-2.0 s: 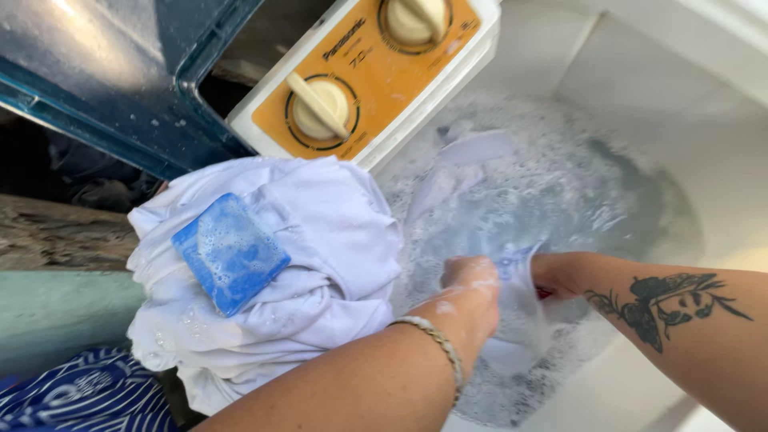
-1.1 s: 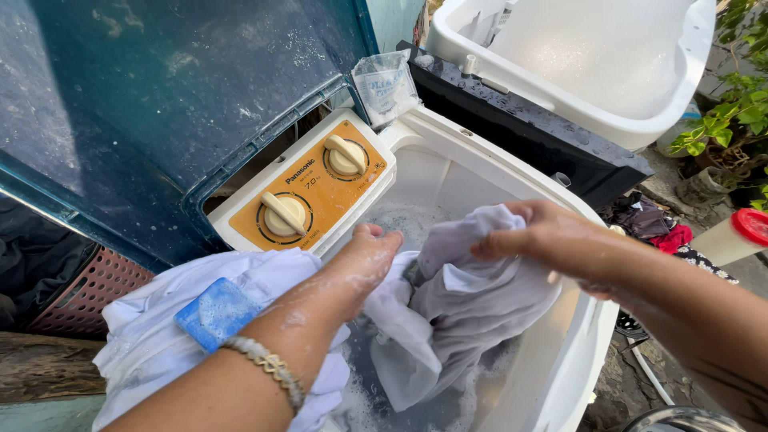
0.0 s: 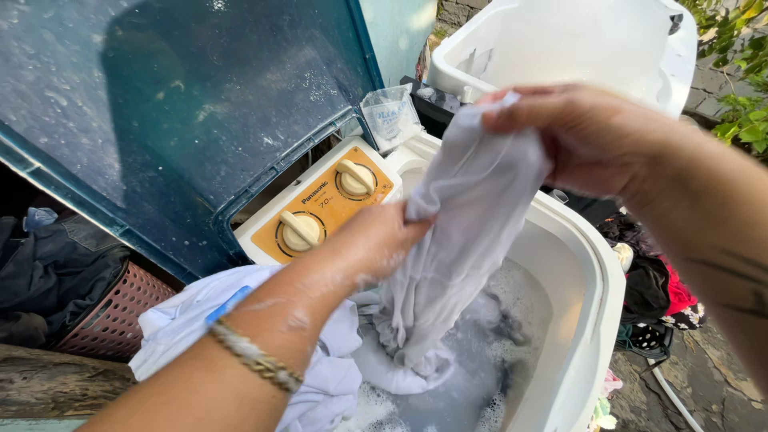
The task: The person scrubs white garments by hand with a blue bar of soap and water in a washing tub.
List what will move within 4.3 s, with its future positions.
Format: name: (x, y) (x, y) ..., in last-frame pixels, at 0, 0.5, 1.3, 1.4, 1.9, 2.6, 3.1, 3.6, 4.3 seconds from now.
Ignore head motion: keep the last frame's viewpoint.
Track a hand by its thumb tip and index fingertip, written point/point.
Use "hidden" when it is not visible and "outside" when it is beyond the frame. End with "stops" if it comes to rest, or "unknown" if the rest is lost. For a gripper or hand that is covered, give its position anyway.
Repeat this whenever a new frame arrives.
wet white shirt: (454, 246) (458, 310) (430, 248) (417, 236) (442, 197) (439, 305) (428, 280) (444, 320) (415, 296)
left hand: (438, 223)/(428, 214) (327, 201)/(355, 212) outside outside outside (421, 283)/(408, 268) (356, 163)/(389, 177) (454, 242)/(426, 218) (353, 129)/(384, 135)
right hand: (491, 118)/(474, 116) (547, 179)/(541, 171) unknown

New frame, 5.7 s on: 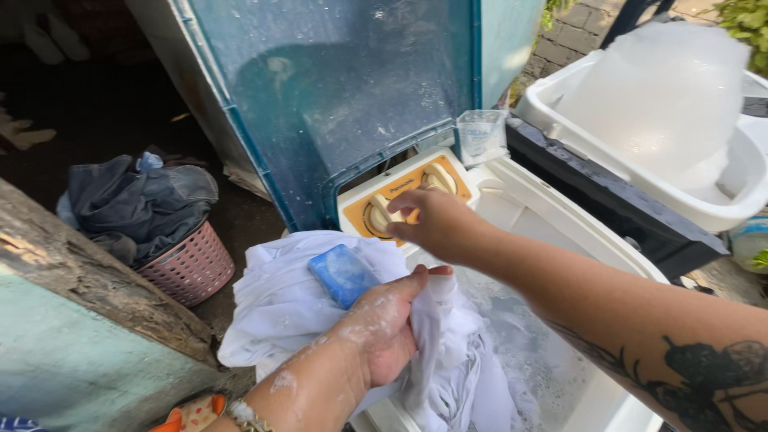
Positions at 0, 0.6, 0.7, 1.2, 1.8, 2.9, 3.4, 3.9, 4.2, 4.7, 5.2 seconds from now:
wet white shirt: (450, 354) (444, 343) (450, 341) (512, 355) (521, 302) (499, 346) (497, 353) (491, 302) (504, 277) (540, 248) (499, 282)
blue bar of soap: (343, 275) (408, 217) (452, 221) (514, 220) (556, 278) (519, 243) (491, 242) (555, 296) (579, 281) (704, 230) (608, 314)
left hand: (422, 270)/(452, 277) (407, 264)/(427, 262) (412, 249)/(439, 246) (510, 210)/(539, 212) (508, 199)/(557, 205) (488, 236)/(526, 252) (460, 226)/(524, 247) (503, 237)/(513, 218) (522, 205)/(542, 188) (495, 161)/(522, 170) (476, 169)/(527, 203)
right hand: (391, 241)/(394, 217) (391, 234)/(387, 219) (426, 227)/(433, 217) (513, 216)/(519, 193) (558, 222)/(530, 224) (508, 235)/(505, 230) (478, 244)/(488, 221) (523, 270)/(521, 270) (549, 241)/(539, 246) (677, 166)/(671, 166) (574, 252)/(565, 256)

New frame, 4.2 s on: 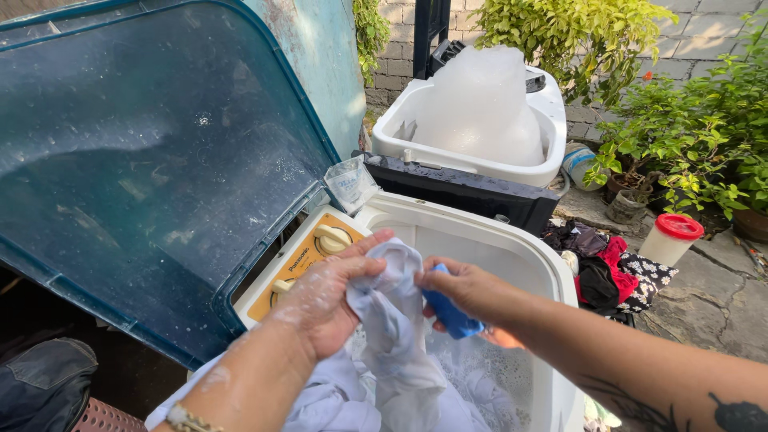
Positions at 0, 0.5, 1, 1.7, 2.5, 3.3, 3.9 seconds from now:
wet white shirt: (396, 330) (406, 294) (397, 334) (410, 419) (375, 362) outside (411, 350)
blue bar of soap: (451, 304) (494, 237) (481, 322) (372, 318) (462, 333) (455, 347) (446, 363)
left hand: (378, 263)/(392, 236) (339, 235)/(365, 233) (329, 247)/(389, 251) (334, 290)/(403, 292) (338, 309)/(356, 309) (333, 325)/(374, 320) (379, 279)/(425, 294)
right hand: (418, 278)/(416, 283) (459, 193)/(457, 192) (437, 280)/(436, 283) (366, 320)/(364, 305) (464, 319)/(460, 323) (351, 330)/(345, 328) (426, 312)/(413, 319)

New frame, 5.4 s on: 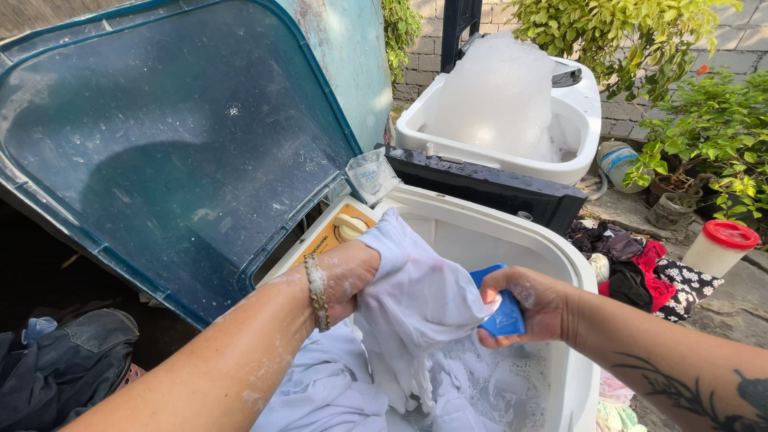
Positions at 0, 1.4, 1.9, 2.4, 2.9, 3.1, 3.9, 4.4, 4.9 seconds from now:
wet white shirt: (410, 306) (433, 296) (438, 327) (415, 287) (408, 359) (421, 319) (436, 280) (427, 246) (408, 205)
blue bar of soap: (498, 302) (469, 325) (478, 302) (487, 280) (415, 255) (449, 256) (483, 314) (486, 315) (555, 191)
left hand: (411, 249)/(427, 254) (409, 244)/(430, 242) (430, 281)/(448, 288) (396, 250)/(419, 249) (406, 255)/(427, 257) (420, 256)/(438, 258) (433, 212)/(448, 225) (395, 124)/(435, 147) (290, 76)/(360, 106)
right hand: (484, 295)/(470, 292) (460, 279)/(441, 294) (436, 276)/(421, 281) (493, 246)/(478, 266) (416, 258)/(409, 255) (435, 245)/(427, 248) (463, 275)/(450, 286) (444, 292)/(444, 291) (511, 166)/(507, 166)

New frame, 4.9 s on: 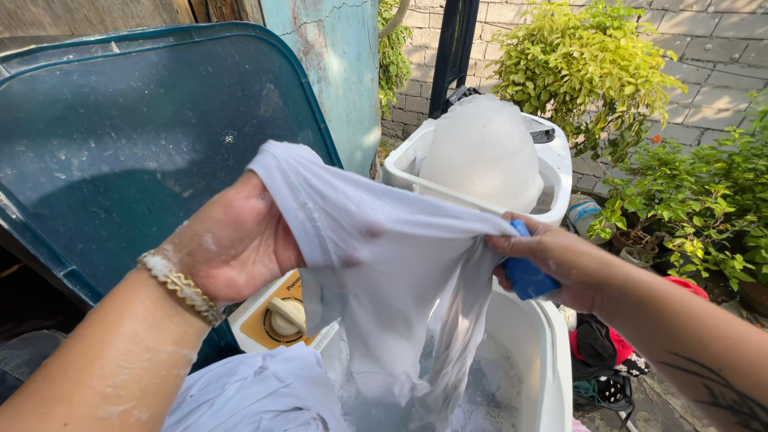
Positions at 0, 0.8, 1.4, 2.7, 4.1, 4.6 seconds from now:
wet white shirt: (390, 270) (413, 357) (408, 347) (449, 336) (432, 331) (443, 286)
blue bar of soap: (527, 264) (475, 328) (445, 365) (476, 277) (489, 332) (478, 325)
left hand: (290, 147)/(353, 178) (395, 297)/(423, 310) (399, 275)/(424, 289) (412, 249)/(455, 277) (393, 226)/(439, 236) (388, 205)/(433, 193)
right hand: (488, 237)/(484, 235) (395, 309)/(386, 310) (425, 353)/(413, 331) (453, 240)/(450, 251) (482, 293)/(474, 307) (476, 293)/(457, 298)

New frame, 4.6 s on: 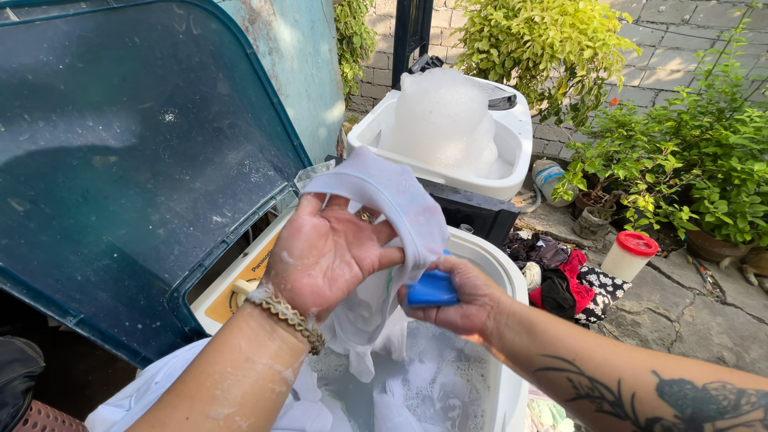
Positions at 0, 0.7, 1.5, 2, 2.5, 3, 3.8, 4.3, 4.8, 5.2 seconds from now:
wet white shirt: (390, 252) (381, 375) (384, 271) (383, 366) (378, 286) (351, 241) (363, 401) (370, 314) (368, 321) (369, 321)
blue bar of soap: (432, 288) (361, 258) (430, 283) (407, 294) (441, 321) (492, 192) (348, 282) (442, 301) (429, 280) (424, 238)
left hand: (321, 171)/(365, 155) (332, 236)/(400, 249) (311, 194)/(380, 202) (374, 233)/(426, 262) (310, 158)/(390, 178) (183, 118)/(313, 142) (353, 264)/(380, 272) (349, 226)/(381, 240) (357, 227)/(386, 246) (391, 279)/(387, 283)
right hand: (429, 257)/(412, 264) (362, 253)/(359, 242) (438, 235)/(405, 244) (415, 258)/(393, 265) (411, 300)/(410, 298) (462, 148)/(446, 152) (365, 283)/(357, 272) (424, 284)/(421, 274) (393, 263)/(377, 256) (393, 209)/(394, 209)

